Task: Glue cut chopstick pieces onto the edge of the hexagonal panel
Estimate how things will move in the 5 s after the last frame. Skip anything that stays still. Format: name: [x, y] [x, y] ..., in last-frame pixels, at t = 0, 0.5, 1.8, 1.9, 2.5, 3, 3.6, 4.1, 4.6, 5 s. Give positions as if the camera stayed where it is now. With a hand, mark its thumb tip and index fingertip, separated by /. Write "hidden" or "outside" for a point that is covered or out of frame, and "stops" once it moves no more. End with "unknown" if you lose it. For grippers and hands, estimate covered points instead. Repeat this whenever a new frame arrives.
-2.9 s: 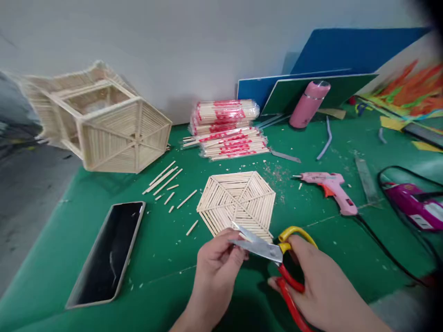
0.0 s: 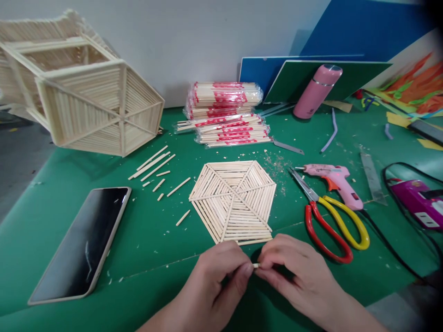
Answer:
pink hot glue gun: [335, 177] [335, 177] [335, 177] [335, 177] [333, 176] [370, 169] [301, 221] [295, 240] stops
short cut chopstick piece: [256, 266] [254, 262] [228, 278] [224, 278] [212, 255] [207, 243] [215, 240] [247, 284] [258, 299] [258, 297]
left hand: [250, 268]/[252, 289] [247, 270]/[254, 278] [228, 255]/[229, 266] [224, 254]/[227, 264] [217, 241]/[217, 247] [215, 237]/[209, 245] [222, 240]/[218, 245] [254, 278]/[248, 283] [265, 296]/[265, 297] [265, 297]/[264, 296]
right hand: [261, 270]/[262, 276] [263, 264]/[257, 263] [357, 189]/[363, 192] [359, 186]/[363, 188] [339, 195]/[342, 192] [363, 195]/[361, 188] [300, 249]/[293, 246] [269, 274]/[261, 261] [261, 274]/[261, 280] [263, 271]/[261, 277]

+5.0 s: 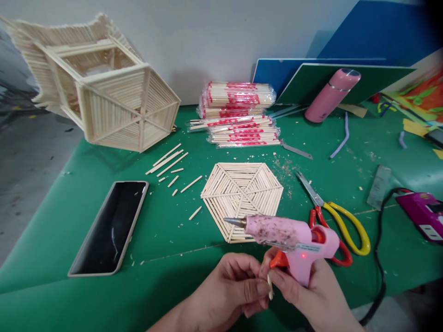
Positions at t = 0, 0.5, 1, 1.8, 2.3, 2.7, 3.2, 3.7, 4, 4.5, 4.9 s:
pink hot glue gun: [299, 243] [324, 250] [301, 249] [301, 246] [301, 245] [300, 245] [305, 244] [313, 245] [298, 243] [296, 244] [304, 235]
short cut chopstick piece: [270, 287] [249, 255] [234, 231] [233, 231] [233, 230] [233, 230] [230, 228] [228, 227] [223, 226] [224, 233] [214, 236]
left hand: [272, 288]/[270, 287] [229, 227]/[227, 232] [232, 233]/[235, 236] [231, 233]/[234, 236] [231, 233]/[234, 235] [231, 232]/[234, 236] [230, 231]/[233, 232] [229, 229]/[231, 232] [224, 227]/[223, 232] [224, 238]/[226, 244] [216, 234]/[218, 247]
right hand: [271, 266]/[268, 271] [321, 277]/[307, 257] [301, 273]/[304, 286] [304, 272]/[290, 252] [304, 270]/[288, 246] [304, 270]/[294, 257] [307, 269]/[297, 254] [313, 273]/[296, 247] [301, 267]/[287, 246] [299, 268]/[302, 274] [305, 262]/[300, 258]

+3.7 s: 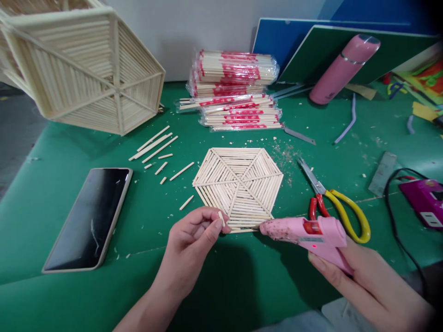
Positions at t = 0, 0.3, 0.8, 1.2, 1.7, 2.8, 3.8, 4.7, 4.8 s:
pink hot glue gun: [314, 236] [298, 234] [295, 235] [305, 225] [304, 212] [293, 198] [302, 207] [290, 223] [288, 223]
short cut chopstick piece: [221, 219] [215, 217] [217, 224] [205, 228] [200, 222] [238, 223] [245, 247] [241, 248] [241, 248]
short cut chopstick piece: hidden hidden hidden hidden [202, 230] hidden [243, 274] [231, 228] [231, 228]
left hand: [222, 220]/[224, 224] [216, 219]/[216, 224] [217, 230]/[218, 236] [207, 227]/[209, 240] [202, 217]/[203, 225] [237, 255]/[247, 255] [233, 274]/[246, 278] [226, 231]/[231, 234] [226, 231]/[231, 234]
right hand: [313, 265]/[295, 238] [300, 259]/[285, 237] [298, 261]/[300, 267] [305, 254]/[299, 249] [302, 226]/[285, 224] [290, 206]/[277, 210] [296, 230]/[288, 232] [289, 248]/[283, 244] [289, 248]/[279, 237]

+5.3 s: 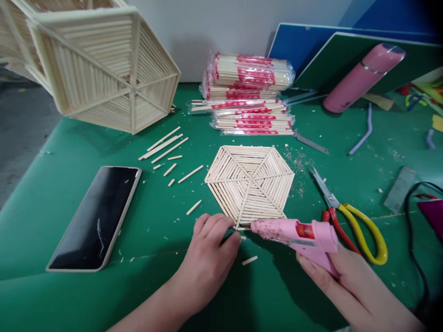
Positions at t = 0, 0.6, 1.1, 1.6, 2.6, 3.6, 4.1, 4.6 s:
pink hot glue gun: [305, 237] [306, 237] [310, 237] [314, 238] [329, 238] [332, 237] [322, 235] [309, 234]
right hand: [302, 266]/[288, 242] [305, 266]/[290, 240] [307, 267]/[295, 245] [311, 266]/[296, 235] [326, 269]/[314, 247] [334, 270]/[320, 249] [324, 265]/[311, 242] [313, 261]/[300, 248]

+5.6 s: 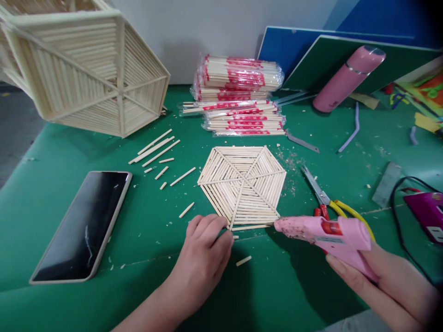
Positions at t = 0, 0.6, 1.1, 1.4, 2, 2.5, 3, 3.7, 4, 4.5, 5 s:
pink hot glue gun: [332, 235] [290, 230] [289, 229] [288, 228] [299, 229] [309, 232] [327, 233] [333, 233] [342, 231] [346, 233] [342, 232]
short cut chopstick piece: [235, 238] [236, 238] [235, 237] [235, 238] [235, 238] [235, 238] [235, 236] [241, 228] [243, 224] stops
left hand: [228, 240]/[234, 243] [229, 239]/[234, 243] [229, 240]/[234, 242] [229, 239]/[234, 242] [228, 240]/[234, 243] [228, 240]/[233, 245] [228, 239]/[233, 242] [234, 224]/[238, 230] [237, 225]/[240, 231] [235, 226]/[238, 232] [234, 227]/[240, 229]
right hand: [329, 267]/[321, 245] [292, 251]/[290, 257] [292, 252]/[297, 264] [291, 251]/[299, 267] [301, 255]/[306, 262] [311, 260]/[323, 274] [326, 263]/[321, 253] [336, 260]/[348, 278] [340, 262]/[329, 252] [339, 262]/[327, 247] [335, 260]/[323, 246]

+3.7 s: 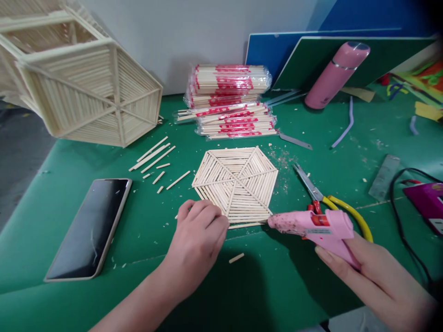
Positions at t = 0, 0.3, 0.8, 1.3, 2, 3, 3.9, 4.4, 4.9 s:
pink hot glue gun: [320, 229] [331, 226] [335, 228] [332, 228] [326, 226] [323, 227] [326, 228] stops
short cut chopstick piece: [237, 258] [237, 258] [237, 258] [237, 258] [237, 258] [237, 258] [237, 258] [240, 259] [232, 237]
left hand: [224, 223]/[229, 228] [228, 224]/[232, 230] [226, 225]/[230, 231] [225, 226]/[231, 228] [223, 223]/[228, 228] [222, 236]/[238, 225] [223, 247]/[231, 245] [235, 271]/[242, 264] [223, 245]/[234, 241]
right hand: [321, 254]/[336, 272] [329, 257]/[319, 247] [327, 256]/[318, 243] [325, 256]/[315, 242] [318, 256]/[309, 239] [317, 254]/[310, 247] [318, 256]/[309, 242] stops

